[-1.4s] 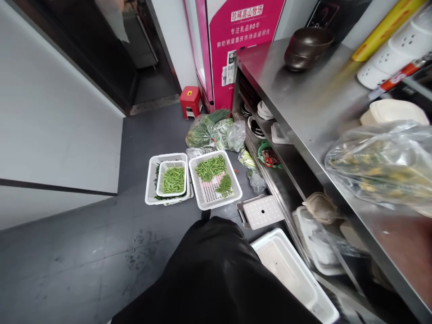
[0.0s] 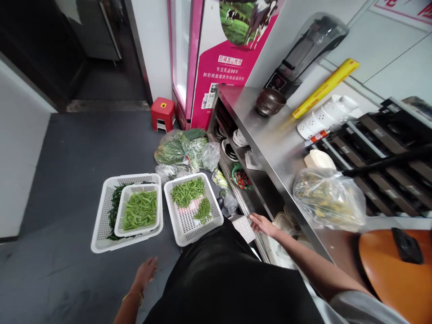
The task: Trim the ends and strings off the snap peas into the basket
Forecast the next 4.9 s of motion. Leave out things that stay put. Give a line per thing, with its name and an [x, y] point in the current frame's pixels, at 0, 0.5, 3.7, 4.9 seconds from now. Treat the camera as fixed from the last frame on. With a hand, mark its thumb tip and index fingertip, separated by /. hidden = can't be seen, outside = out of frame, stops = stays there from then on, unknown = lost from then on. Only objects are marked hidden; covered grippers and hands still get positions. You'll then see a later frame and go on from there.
white perforated plastic basket: [193, 207] [193, 207] hidden [203, 208]
right hand: [248, 217]/[249, 222] [227, 198]/[228, 199] [216, 202]/[211, 197] [204, 207]/[203, 205]

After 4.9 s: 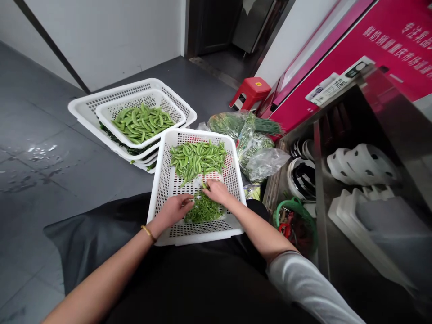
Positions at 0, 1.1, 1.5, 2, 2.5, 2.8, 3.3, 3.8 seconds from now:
green snap pea pod: [205, 186] [201, 214] [195, 215] [206, 220] [204, 201] [203, 227] [184, 201] hidden
left hand: [194, 201]/[195, 200] [204, 208]/[208, 209] [202, 210]/[204, 213] [211, 223]/[203, 229] [205, 201]/[203, 210] [204, 229]/[200, 238] [187, 192]/[184, 196] [195, 199]/[195, 203]
right hand: [204, 190]/[207, 187] [209, 215]/[207, 218] [215, 205]/[211, 196] [208, 216]/[212, 220] [204, 197]/[204, 203] [207, 229]/[208, 235] [209, 208]/[213, 213] [209, 167]/[210, 164]

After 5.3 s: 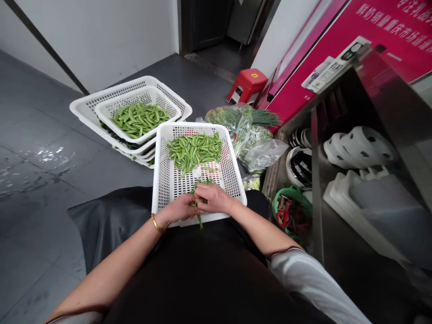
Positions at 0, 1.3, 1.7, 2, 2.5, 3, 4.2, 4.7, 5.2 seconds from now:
green snap pea pod: [199, 217] [177, 190] [184, 190] [169, 191] [178, 195] hidden hidden hidden hidden
green snap pea pod: hidden [206, 169] [206, 169] [206, 169] [207, 168] [190, 181] [207, 188] [170, 181] [173, 196]
left hand: [204, 213]/[198, 214] [190, 192]/[184, 196] [188, 192]/[184, 199] [168, 187]/[173, 189] [187, 184]/[189, 190] [195, 183]/[194, 184] [198, 191]/[194, 194] [171, 179]/[170, 185] [185, 188]/[183, 192]
right hand: [199, 199]/[200, 202] [199, 196]/[201, 199] [203, 189]/[203, 196] [212, 180]/[214, 178] [211, 168]/[211, 167] [199, 189]/[200, 191] [203, 192]/[204, 196] [206, 190]/[210, 189] [209, 158]/[210, 159]

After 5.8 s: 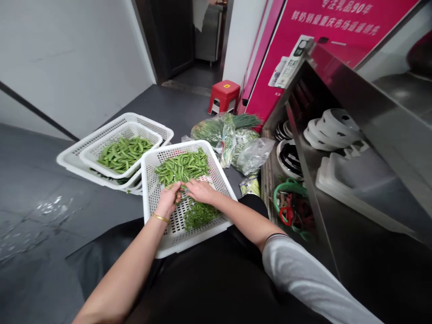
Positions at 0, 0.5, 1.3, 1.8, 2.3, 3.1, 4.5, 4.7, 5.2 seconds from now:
green snap pea pod: [184, 185] [182, 220] [182, 211] [177, 221] [160, 229] hidden hidden hidden hidden
green snap pea pod: hidden hidden hidden hidden [185, 184] [177, 234] [188, 239] [195, 237] [206, 237]
left hand: [183, 181]/[182, 185] [185, 220]/[187, 228] [185, 210]/[182, 209] [177, 212]/[172, 220] [166, 214]/[167, 214] [187, 219]/[184, 222] unknown
right hand: [188, 191]/[187, 186] [191, 216]/[194, 218] [190, 213]/[194, 213] [187, 213]/[191, 213] [185, 183]/[192, 182] [180, 236]/[187, 232] [198, 232]/[198, 231] [200, 239]/[196, 231] [208, 247]/[207, 244]

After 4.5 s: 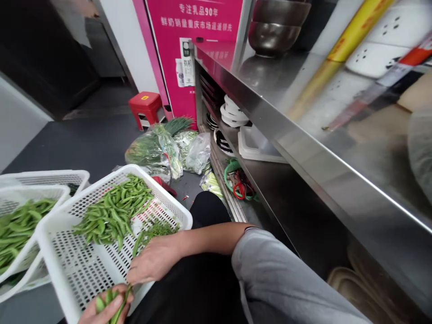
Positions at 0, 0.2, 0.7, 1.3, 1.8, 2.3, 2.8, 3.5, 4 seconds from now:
green snap pea pod: [120, 307] [129, 298] [137, 290] [104, 299] [97, 306] [67, 319] hidden hidden hidden
green snap pea pod: hidden hidden hidden hidden hidden hidden [126, 230] [126, 239] [112, 268]
right hand: [134, 287]/[138, 284] [134, 296]/[132, 287] [141, 301]/[141, 297] [113, 281]/[126, 269] [106, 285]/[119, 279] [135, 257]/[141, 249] [128, 228]/[133, 229] [136, 231]/[137, 229] [111, 260]/[123, 252]

